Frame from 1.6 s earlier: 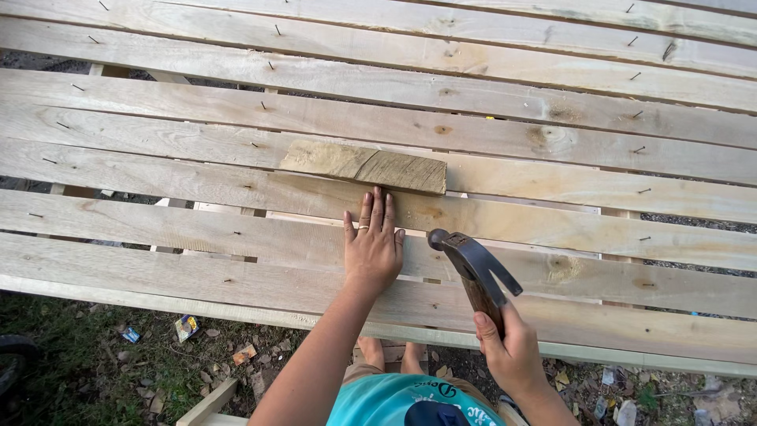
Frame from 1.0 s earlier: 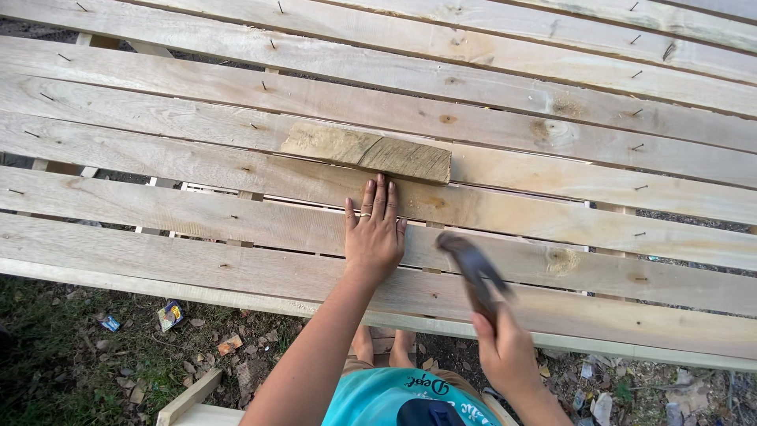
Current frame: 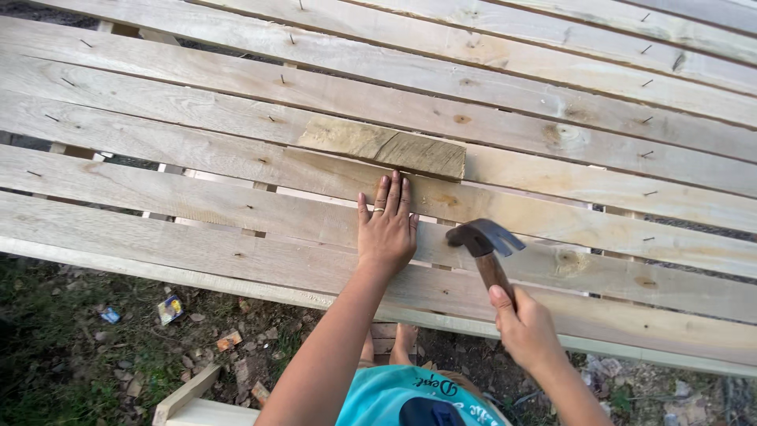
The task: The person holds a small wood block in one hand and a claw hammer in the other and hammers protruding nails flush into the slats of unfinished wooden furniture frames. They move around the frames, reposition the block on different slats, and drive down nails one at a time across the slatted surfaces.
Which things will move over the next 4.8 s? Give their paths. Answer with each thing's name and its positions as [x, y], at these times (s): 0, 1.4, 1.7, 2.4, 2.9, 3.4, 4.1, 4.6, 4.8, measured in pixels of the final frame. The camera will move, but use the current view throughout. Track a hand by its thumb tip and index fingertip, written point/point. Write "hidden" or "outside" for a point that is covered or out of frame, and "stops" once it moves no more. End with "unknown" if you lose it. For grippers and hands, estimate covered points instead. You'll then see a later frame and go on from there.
claw hammer with wooden handle: [493, 275] [533, 265] [533, 251] [536, 252] [532, 257] [531, 257] [645, 307] [686, 311] [638, 281]
small tapered wood block: [384, 148] [470, 235] [536, 288] [464, 228] [476, 223] [460, 239] [466, 240] [472, 244] [469, 248]
left hand: [412, 215]/[400, 179] [478, 269]/[472, 259] [514, 311]/[514, 284] [457, 266]/[428, 236] [480, 247]/[451, 234] [456, 271]/[429, 245] [466, 270]/[434, 247] stops
right hand: [489, 291]/[492, 305] [513, 282]/[523, 286] [514, 281]/[518, 286] [512, 270]/[520, 277] [512, 275]/[521, 283] [511, 278]/[521, 283] [631, 369]/[598, 345] [664, 357]/[614, 346] [661, 351]/[637, 349]

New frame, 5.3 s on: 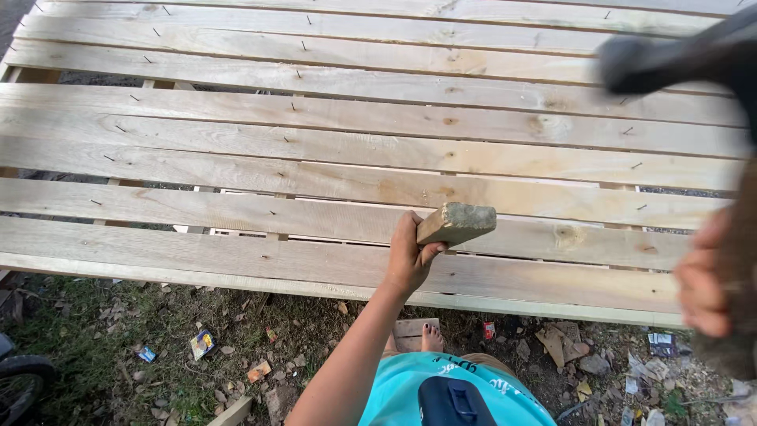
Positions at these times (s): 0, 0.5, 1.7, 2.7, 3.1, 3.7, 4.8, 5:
claw hammer with wooden handle: [733, 118] [733, 351] [605, 252] [561, 334] [547, 335] [509, 287] [531, 244] [530, 243]
small tapered wood block: [455, 225] [454, 229] [448, 236] [448, 233] [448, 232] [443, 234] [339, 174] [403, 165]
left hand: [451, 247]/[426, 232] [447, 251]/[424, 233] [442, 253]/[419, 233] [426, 245]/[417, 231] [427, 248]/[417, 231] [438, 259]/[423, 223] [364, 180]/[320, 159] [437, 178]/[418, 168]
right hand: [690, 275]/[656, 274] [712, 302]/[667, 288] [620, 311]/[591, 305] [551, 352]/[553, 321] [536, 356]/[540, 327] [514, 306]/[514, 326] [508, 262]/[513, 267] [511, 264]/[516, 267]

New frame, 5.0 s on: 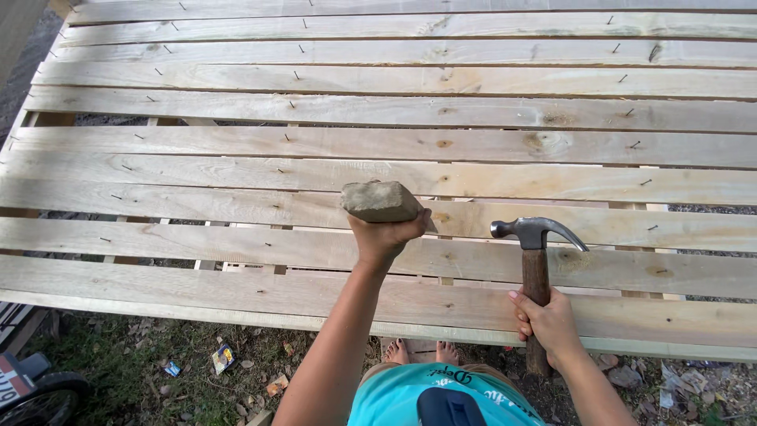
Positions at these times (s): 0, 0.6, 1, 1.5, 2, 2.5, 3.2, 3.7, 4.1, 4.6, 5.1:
claw hammer with wooden handle: [535, 272] [542, 246] [520, 233] [536, 239] [575, 242] [517, 254] [535, 271] [493, 290] [522, 280] [500, 244] [570, 169]
small tapered wood block: [384, 204] [440, 209] [435, 211] [436, 207] [434, 213] [427, 218] [434, 216] [431, 214] [361, 218] [331, 162] [422, 169]
left hand: [423, 215]/[403, 203] [463, 222]/[437, 205] [462, 226]/[430, 207] [460, 219]/[427, 206] [458, 227]/[422, 213] [457, 234]/[414, 220] [437, 234]/[417, 218] [395, 224]/[394, 200] [348, 199]/[323, 194] [355, 156]/[311, 142] [444, 176]/[411, 160]
right hand: [514, 295]/[521, 298] [536, 285]/[539, 279] [537, 262]/[528, 267] [549, 283]/[543, 281] [559, 288]/[549, 282] [522, 288]/[521, 277] [542, 299]/[531, 289] [495, 308]/[506, 310] [522, 292]/[515, 312] [502, 258]/[496, 275] [550, 211]/[534, 213]

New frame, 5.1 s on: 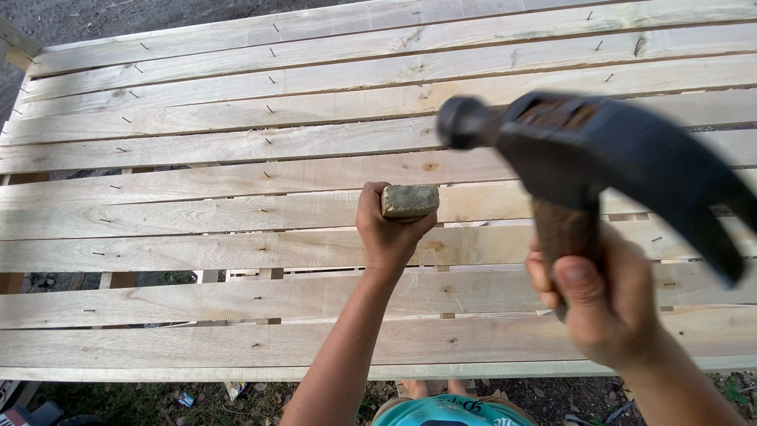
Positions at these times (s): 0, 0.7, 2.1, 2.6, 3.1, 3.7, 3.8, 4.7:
claw hammer with wooden handle: [567, 213] [516, 203] [491, 154] [467, 156] [508, 120] [550, 200] [551, 225] [473, 211]
small tapered wood block: [409, 202] [393, 203] [396, 149] [388, 143] [393, 144] [389, 135] [386, 123] [252, 187]
left hand: [433, 208]/[396, 195] [421, 204]/[383, 196] [419, 156]/[384, 145] [416, 148]/[382, 139] [418, 152]/[385, 140] [414, 145]/[384, 136] [407, 142]/[377, 124] [304, 164]/[282, 127]
right hand: [549, 264]/[532, 258] [533, 244]/[521, 254] [486, 189]/[483, 186] [489, 181]/[491, 196] [512, 150]/[502, 173] [550, 214]/[540, 233] [550, 239]/[546, 258] [475, 221]/[491, 234]

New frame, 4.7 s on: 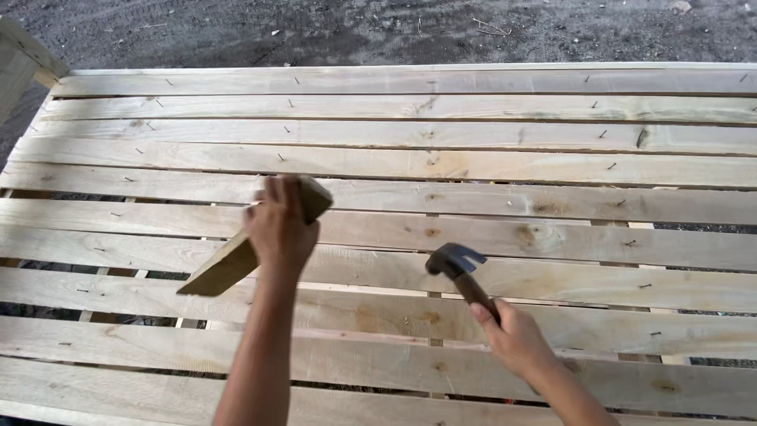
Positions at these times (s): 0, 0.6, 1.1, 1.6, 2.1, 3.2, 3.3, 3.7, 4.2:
claw hammer with wooden handle: [471, 290] [484, 193] [455, 182] [448, 148] [483, 270] [479, 344] [491, 363] [493, 413] [497, 422]
small tapered wood block: [251, 243] [298, 229] stops
left hand: [306, 222]/[290, 185] [400, 244]/[384, 210] [399, 244]/[384, 208] [398, 245]/[384, 209] [399, 243]/[383, 208] [382, 341]/[364, 304] [384, 344]/[365, 306] [395, 371]/[380, 327] [400, 385]/[386, 339]
right hand: [472, 302]/[488, 316] [476, 217]/[482, 231] [450, 175]/[464, 189] [444, 152]/[454, 173] [471, 283]/[480, 300] [479, 369]/[485, 388] [494, 396]/[495, 407] outside outside

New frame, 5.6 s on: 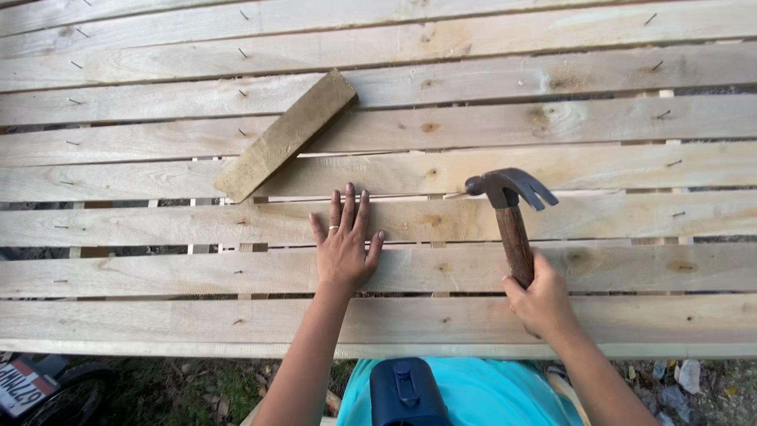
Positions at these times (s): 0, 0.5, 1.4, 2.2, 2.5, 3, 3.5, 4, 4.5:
claw hammer with wooden handle: [513, 234] [487, 120] [468, 15] [386, 185] [318, 241] [349, 192] [349, 190] [345, 181] [332, 191]
small tapered wood block: [287, 135] [287, 135] [287, 135] [287, 135] [287, 135] [287, 135] [260, 131] [99, 225] [152, 246]
left hand: [381, 231]/[363, 190] [410, 89]/[392, 47] [410, 80]/[382, 43] [199, 299]/[165, 304] [198, 256]/[146, 314] [245, 169]/[188, 144] [264, 174]/[227, 146] [199, 229]/[147, 205] [222, 234]/[176, 224]
right hand: [506, 278]/[509, 263] [475, 151]/[488, 151] [460, 43]/[468, 54] [391, 219]/[400, 221] [335, 267]/[350, 269] [350, 220]/[365, 230] [351, 218]/[364, 225] [347, 207]/[362, 216] [337, 218]/[352, 223]

